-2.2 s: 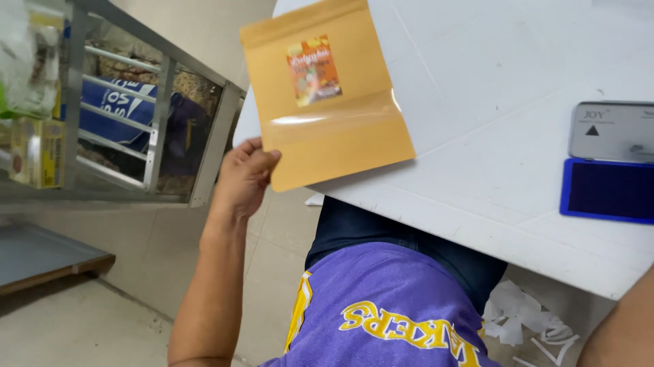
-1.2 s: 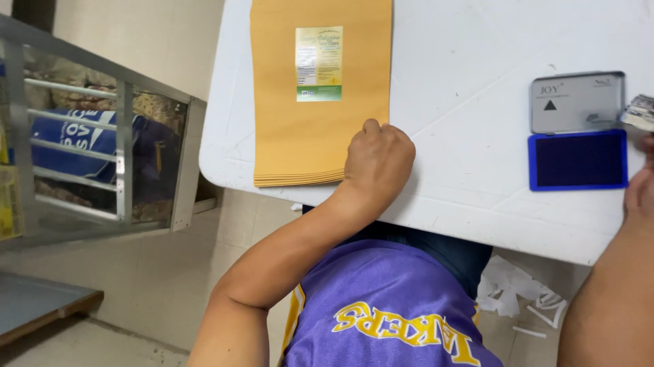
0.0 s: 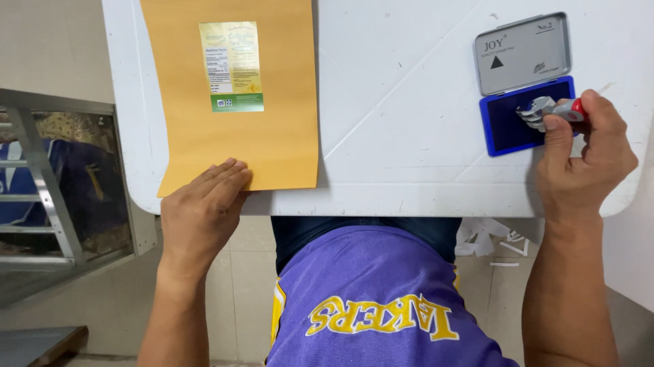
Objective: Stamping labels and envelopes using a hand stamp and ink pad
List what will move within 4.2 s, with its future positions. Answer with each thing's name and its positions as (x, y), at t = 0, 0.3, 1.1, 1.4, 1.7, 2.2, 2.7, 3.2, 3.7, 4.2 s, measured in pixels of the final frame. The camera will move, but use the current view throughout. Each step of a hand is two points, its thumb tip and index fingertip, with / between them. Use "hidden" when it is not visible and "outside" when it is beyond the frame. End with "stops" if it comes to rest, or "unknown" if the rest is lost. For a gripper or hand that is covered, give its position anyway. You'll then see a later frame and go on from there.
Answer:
grey hand stamp with red tip: (550, 112) (550, 116) (550, 110) (550, 113) (549, 116) (555, 115) (558, 118) (555, 118) (560, 112) (557, 132)
stack of yellow labelled envelopes: (237, 90) (232, 97) (234, 104) (235, 106) (238, 103) (235, 109) (229, 99) (229, 90) (227, 80) (277, 82)
yellow envelope with green label: (235, 87) (228, 95) (230, 102) (230, 105) (234, 101) (222, 93) (218, 87) (217, 86) (215, 78) (275, 81)
left hand: (243, 176)/(247, 175) (219, 178)/(234, 182) (253, 207)/(231, 160) (231, 193)/(221, 167) (245, 198)/(236, 169) (210, 161)/(211, 163) (207, 172)/(203, 177) (210, 161)/(127, 132) (172, 149)/(157, 141) (248, 150)/(200, 136)
right hand: (554, 115)/(588, 96) (558, 119)/(591, 100) (559, 118)/(561, 139) unknown

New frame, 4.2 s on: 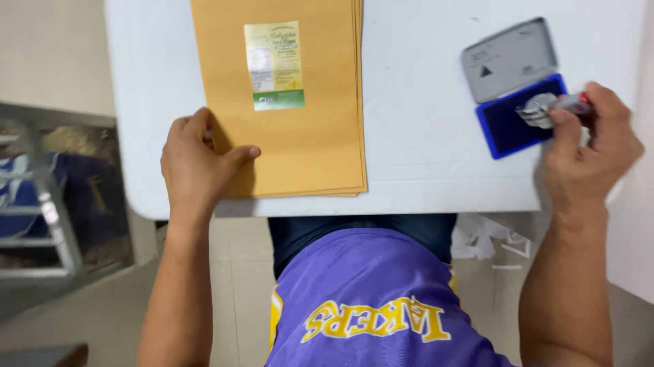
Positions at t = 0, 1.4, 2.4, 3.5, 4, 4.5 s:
grey hand stamp with red tip: (554, 108) (336, 98) (327, 102) (518, 102) (594, 103) (619, 89)
stack of yellow labelled envelopes: (281, 88) (356, 114) stops
yellow envelope with green label: (279, 86) (350, 109) (350, 109) (364, 116) (336, 104) (93, 79)
left hand: (258, 153)/(214, 142) (347, 133)/(327, 87) (348, 135)/(322, 87) (361, 214)/(368, 188) (284, 176)/(295, 162) (48, 163)/(60, 135)
right hand: (563, 108)/(586, 89) (346, 100)/(342, 82) (337, 101)/(330, 89) (529, 99)/(565, 74) (626, 113)/(630, 88) (629, 93)/outside

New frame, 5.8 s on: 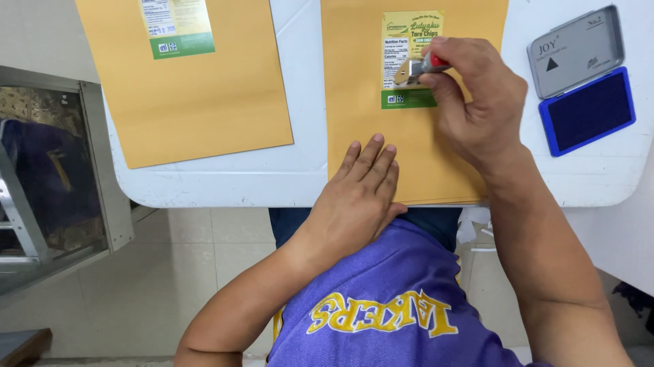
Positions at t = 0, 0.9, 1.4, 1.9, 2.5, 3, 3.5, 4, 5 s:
grey hand stamp with red tip: (420, 67) (400, 72) (418, 68) (612, 96) (625, 101) outside (638, 97) (540, 76) (402, 74)
yellow envelope with green label: (411, 88) (411, 88) (411, 88) (413, 82) (438, 76) (137, 22) (263, 75) stops
left hand: (408, 206)/(397, 165) (415, 216)/(398, 166) (410, 207)/(396, 164) (411, 201)/(403, 167) (327, 158)/(356, 131) (104, 133)/(116, 130) (249, 177)/(270, 148) (406, 207)/(405, 168) (412, 218)/(403, 170)
right hand: (429, 66)/(433, 48) (409, 73)/(412, 55) (424, 71)/(432, 51) (634, 101)/(632, 84) outside/(653, 101) outside (645, 99)/outside (553, 78)/(586, 54) (412, 76)/(416, 57)

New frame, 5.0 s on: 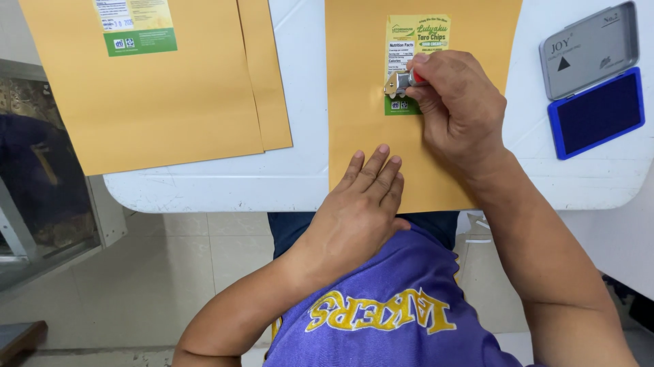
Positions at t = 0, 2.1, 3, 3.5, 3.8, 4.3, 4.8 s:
grey hand stamp with red tip: (404, 82) outside (646, 99) (430, 94) (415, 99) (405, 102) (408, 103)
yellow envelope with green label: (417, 92) (133, 41) (151, 73) stops
left hand: (409, 225)/(401, 177) (120, 154)/(128, 150) (409, 208)/(412, 180) (408, 217)/(399, 178) (411, 217)/(401, 176) (409, 216)/(400, 178) (416, 215)/(405, 157)
right hand: (414, 83)/(419, 65) outside outside (439, 94)/(445, 76) (424, 98)/(428, 82) (417, 101)/(416, 85) (418, 103)/(421, 87)

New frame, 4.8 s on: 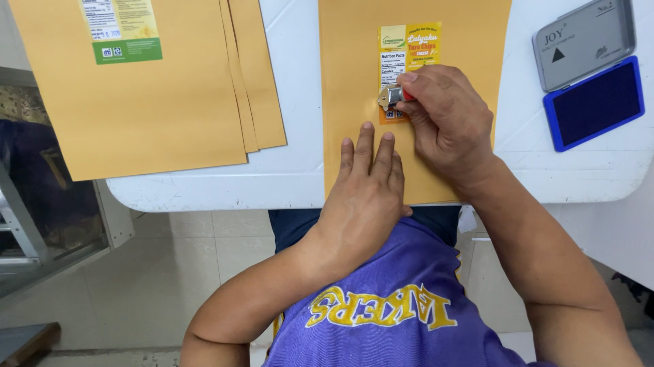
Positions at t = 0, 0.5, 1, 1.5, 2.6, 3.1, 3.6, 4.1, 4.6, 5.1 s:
grey hand stamp with red tip: (394, 97) (598, 74) (649, 110) outside (504, 77) (406, 80) (397, 83) (395, 87) (568, 52) (614, 114)
yellow envelope with orange label: (411, 92) (413, 94) (363, 40) hidden (140, 67) stops
left hand: (410, 211)/(397, 152) (413, 211)/(396, 152) (230, 144)/(254, 137) unknown
right hand: (405, 97)/(406, 81) (612, 81)/outside (649, 123)/outside outside (512, 81)/(544, 58) (412, 83)/(419, 61) (406, 84)/(407, 67) (405, 90)/(405, 71) (575, 56)/(634, 23) (627, 118)/outside

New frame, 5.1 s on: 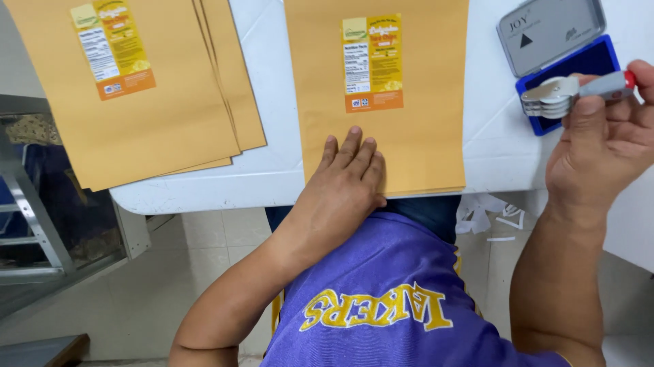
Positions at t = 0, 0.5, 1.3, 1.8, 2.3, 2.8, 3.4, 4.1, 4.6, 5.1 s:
grey hand stamp with red tip: (576, 93) (562, 93) outside (615, 64) (616, 64) (449, 70) (361, 79) (357, 82) (358, 83) (376, 73)
yellow envelope with orange label: (376, 84) (374, 87) (123, 66) (121, 79) stops
left hand: (382, 200)/(379, 155) (380, 198)/(377, 155) (63, 178)/(82, 159) (163, 155)/(176, 142) (378, 198)/(371, 158) (380, 197)/(370, 159) (379, 198)/(369, 160) (380, 197)/(369, 159) (386, 202)/(377, 164) (386, 193)/(377, 158)
right hand: (587, 95)/(633, 68) (572, 97)/(619, 68) outside (623, 64)/outside (626, 61)/outside (454, 74)/(477, 44) (371, 80)/(366, 61) (367, 82)/(362, 64) (369, 86)/(365, 67) (387, 75)/(388, 51)

